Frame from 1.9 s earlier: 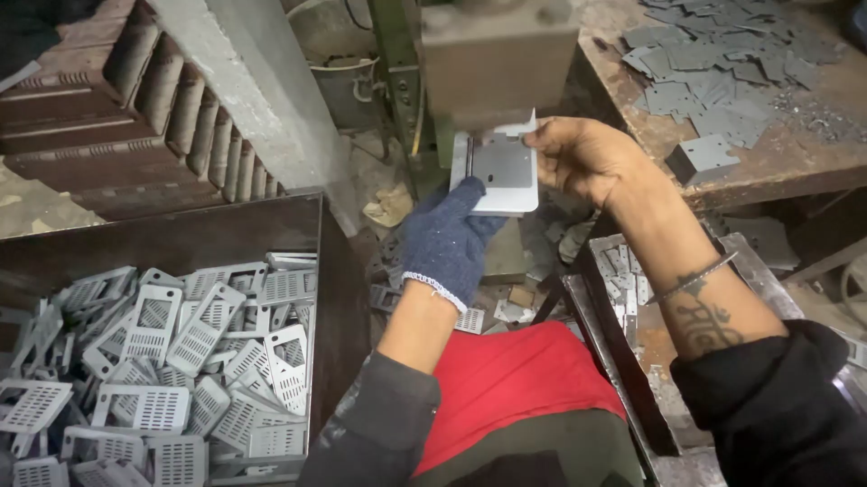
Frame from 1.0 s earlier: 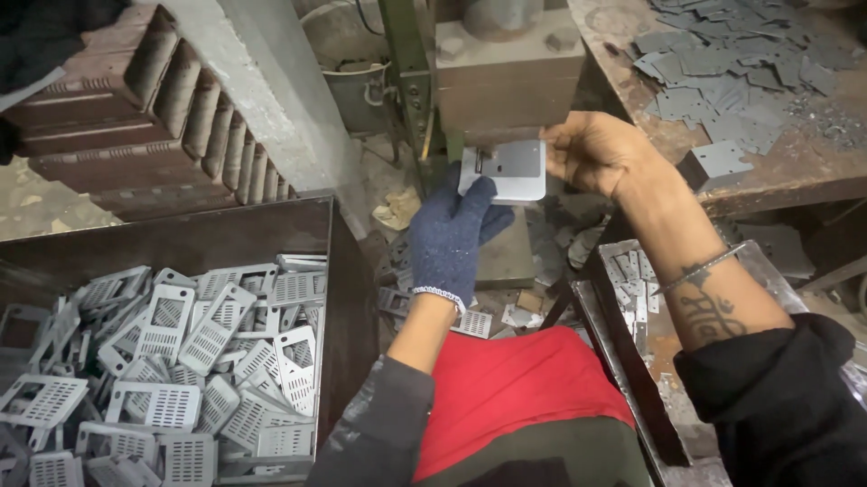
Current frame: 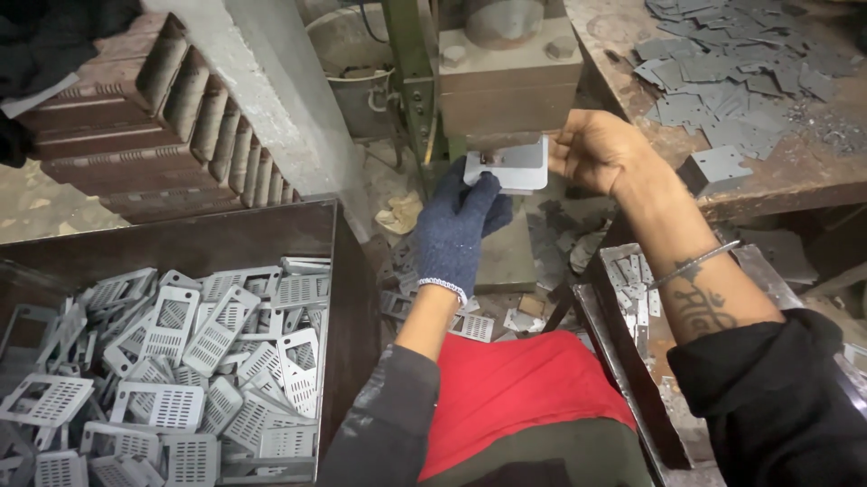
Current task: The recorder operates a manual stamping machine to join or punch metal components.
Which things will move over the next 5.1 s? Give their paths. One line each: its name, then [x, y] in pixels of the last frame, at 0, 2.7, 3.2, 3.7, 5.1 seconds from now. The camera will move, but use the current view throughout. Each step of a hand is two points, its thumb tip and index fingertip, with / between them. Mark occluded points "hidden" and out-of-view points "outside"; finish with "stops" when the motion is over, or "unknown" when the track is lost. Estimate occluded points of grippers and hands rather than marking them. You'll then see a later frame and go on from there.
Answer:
bunch of slotted metal panels: hidden [63, 400] [36, 399] [92, 378] hidden
left hand: [488, 184]/[477, 159] [93, 369]/[71, 359] [83, 376]/[39, 367] [127, 372]/[109, 362] [82, 429]/[33, 430]

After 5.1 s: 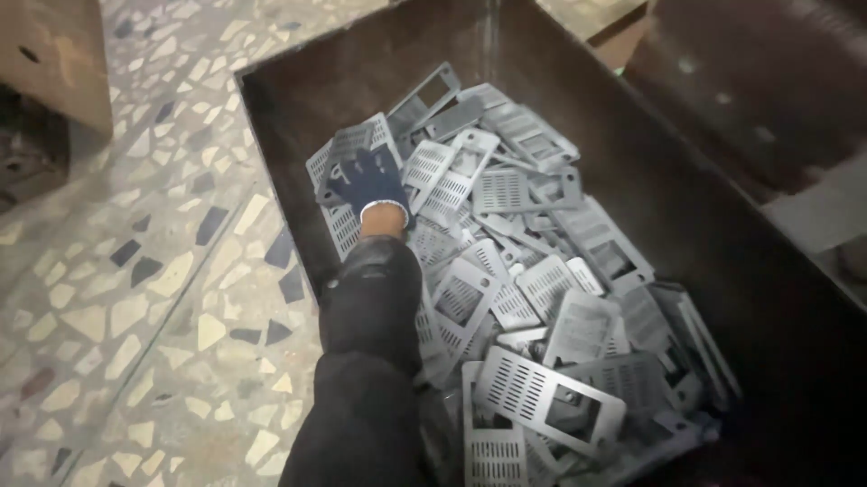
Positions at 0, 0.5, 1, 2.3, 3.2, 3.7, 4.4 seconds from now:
left hand: [393, 174]/[381, 146] [389, 185]/[368, 146] [401, 172]/[394, 169] outside outside outside outside

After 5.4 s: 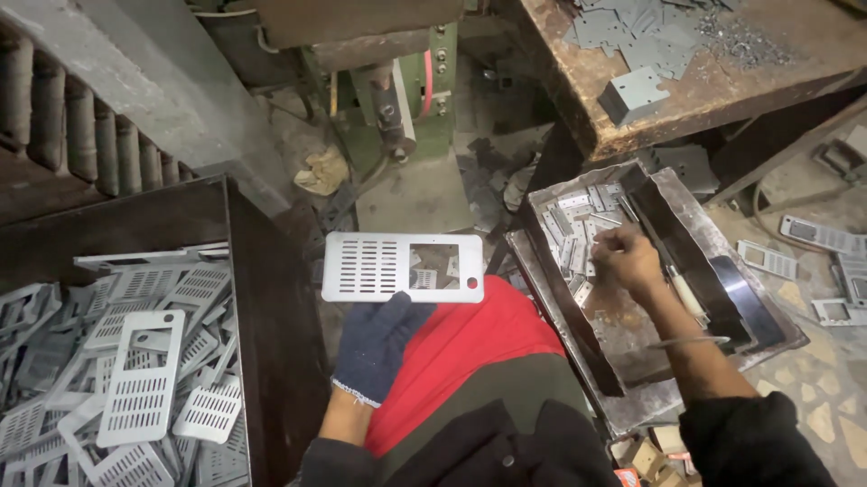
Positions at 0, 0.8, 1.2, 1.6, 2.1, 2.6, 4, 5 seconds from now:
slotted metal panel: [402, 268] [405, 256] [411, 229] [413, 226] [412, 222] [388, 200] [355, 129] [386, 90]
small metal hinge: hidden [622, 224] [515, 201] [449, 250] [436, 246] [423, 217] [393, 150] hidden
left hand: [401, 297]/[402, 271] [400, 285]/[402, 264] [399, 257]/[408, 241] [404, 259]/[411, 247] [403, 254]/[411, 241] [374, 230]/[381, 210] [333, 170]/[341, 154] [359, 133]/[353, 101]
right hand: [595, 250]/[599, 240] [616, 223]/[621, 223] [526, 206]/[521, 202] [461, 257]/[451, 249] [452, 259]/[461, 244] [473, 231]/[463, 222] [461, 168]/[454, 167] [466, 112]/[467, 116]

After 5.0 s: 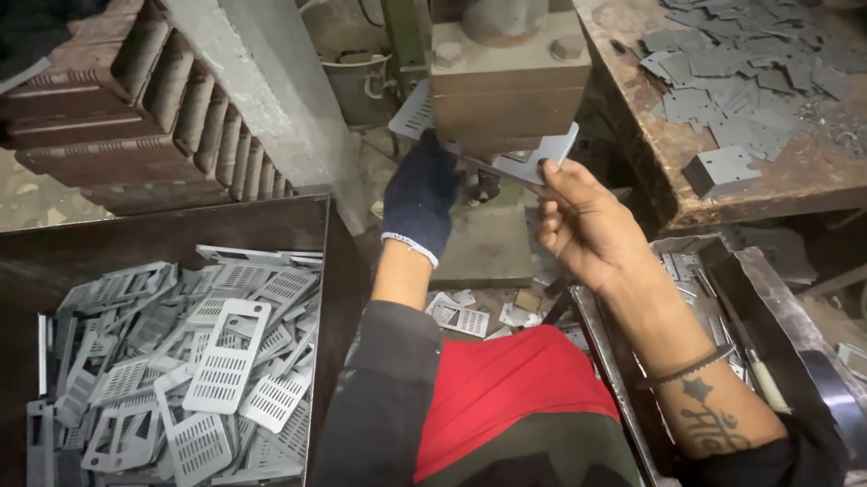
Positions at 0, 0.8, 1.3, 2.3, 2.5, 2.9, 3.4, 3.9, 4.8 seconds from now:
slotted metal panel: [481, 142] [492, 148] [469, 135] [435, 425] [413, 438] [426, 343] [506, 226] [520, 239] [520, 226]
small metal hinge: hidden [514, 160] hidden hidden hidden [411, 360] hidden hidden hidden
small grey cover plate: [727, 165] [727, 165] [727, 165] [727, 165] [734, 171] [666, 162] [507, 258] [510, 272] [507, 255]
left hand: [449, 176]/[448, 149] [449, 175]/[450, 153] [416, 119]/[422, 127] [427, 426]/[423, 382] [391, 456]/[390, 412] [408, 385]/[412, 346] [478, 269]/[482, 240] [489, 278]/[488, 246] [477, 254]/[477, 239]
right hand: [553, 165]/[552, 169] [571, 187]/[566, 184] [542, 168]/[543, 170] [706, 187]/[768, 166] [708, 195]/[771, 170] [651, 184]/[699, 155] [517, 294]/[527, 229] [545, 255]/[542, 239] [543, 244]/[540, 233]

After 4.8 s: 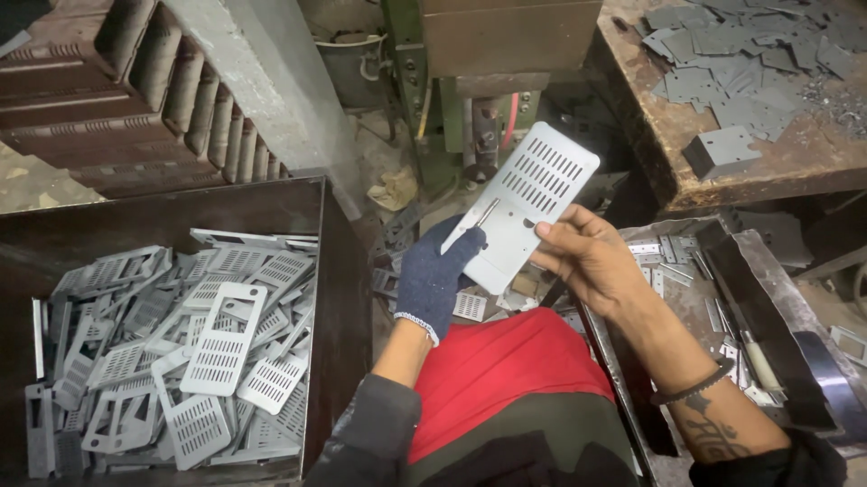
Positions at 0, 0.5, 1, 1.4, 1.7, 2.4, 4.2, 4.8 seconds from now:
slotted metal panel: [522, 207] [526, 201] [547, 178] [521, 135] [518, 141] [521, 138] hidden hidden
small grey cover plate: [505, 237] [510, 233] [527, 213] [500, 154] [503, 152] [510, 145] hidden hidden
left hand: [476, 236]/[477, 220] [479, 232]/[480, 216] [493, 214]/[492, 198] [465, 149]/[470, 146] [459, 152]/[468, 144] [463, 148]/[467, 130] [395, 152]/[406, 150] [294, 143]/[293, 147]
right hand: [545, 226]/[542, 214] [550, 223]/[548, 208] [570, 197]/[571, 177] [549, 135]/[551, 125] [548, 134]/[556, 126] [558, 124]/[560, 114] [742, 289]/[723, 276] [440, 401]/[426, 381]

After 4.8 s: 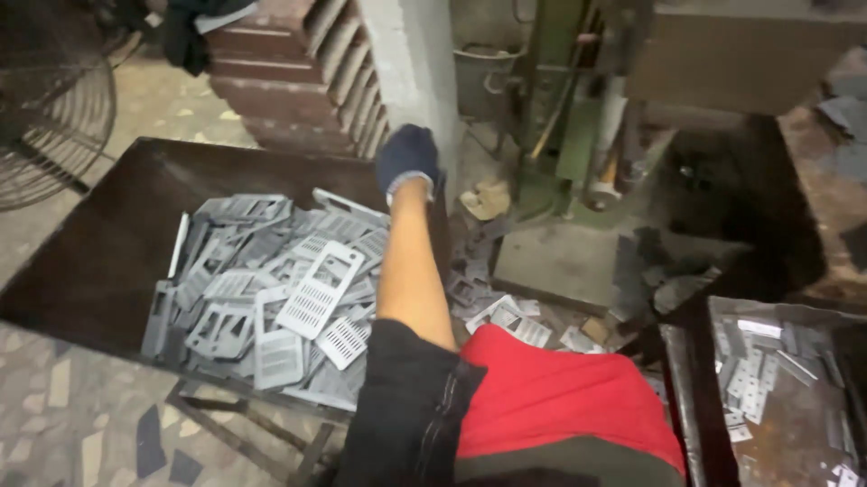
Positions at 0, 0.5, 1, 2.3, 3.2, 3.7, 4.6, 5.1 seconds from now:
slotted metal panel: [320, 288] [323, 293] [383, 222] [576, 223] [614, 217] [604, 222] stops
small metal hinge: hidden hidden hidden hidden [629, 260] [611, 263] [590, 269] [591, 265]
left hand: [425, 133]/[421, 137] [379, 291]/[353, 278] [413, 246]/[418, 226] [526, 260]/[529, 238] [569, 269]/[565, 240] [564, 271]/[565, 249] [566, 276]/[567, 254] [563, 269]/[561, 245]
right hand: [527, 391]/[516, 370] [717, 375]/[708, 367] [792, 351]/[771, 345] [719, 331]/[755, 335] [621, 269]/[625, 258] [608, 262]/[611, 255] [603, 283]/[607, 277] [611, 269]/[625, 255]

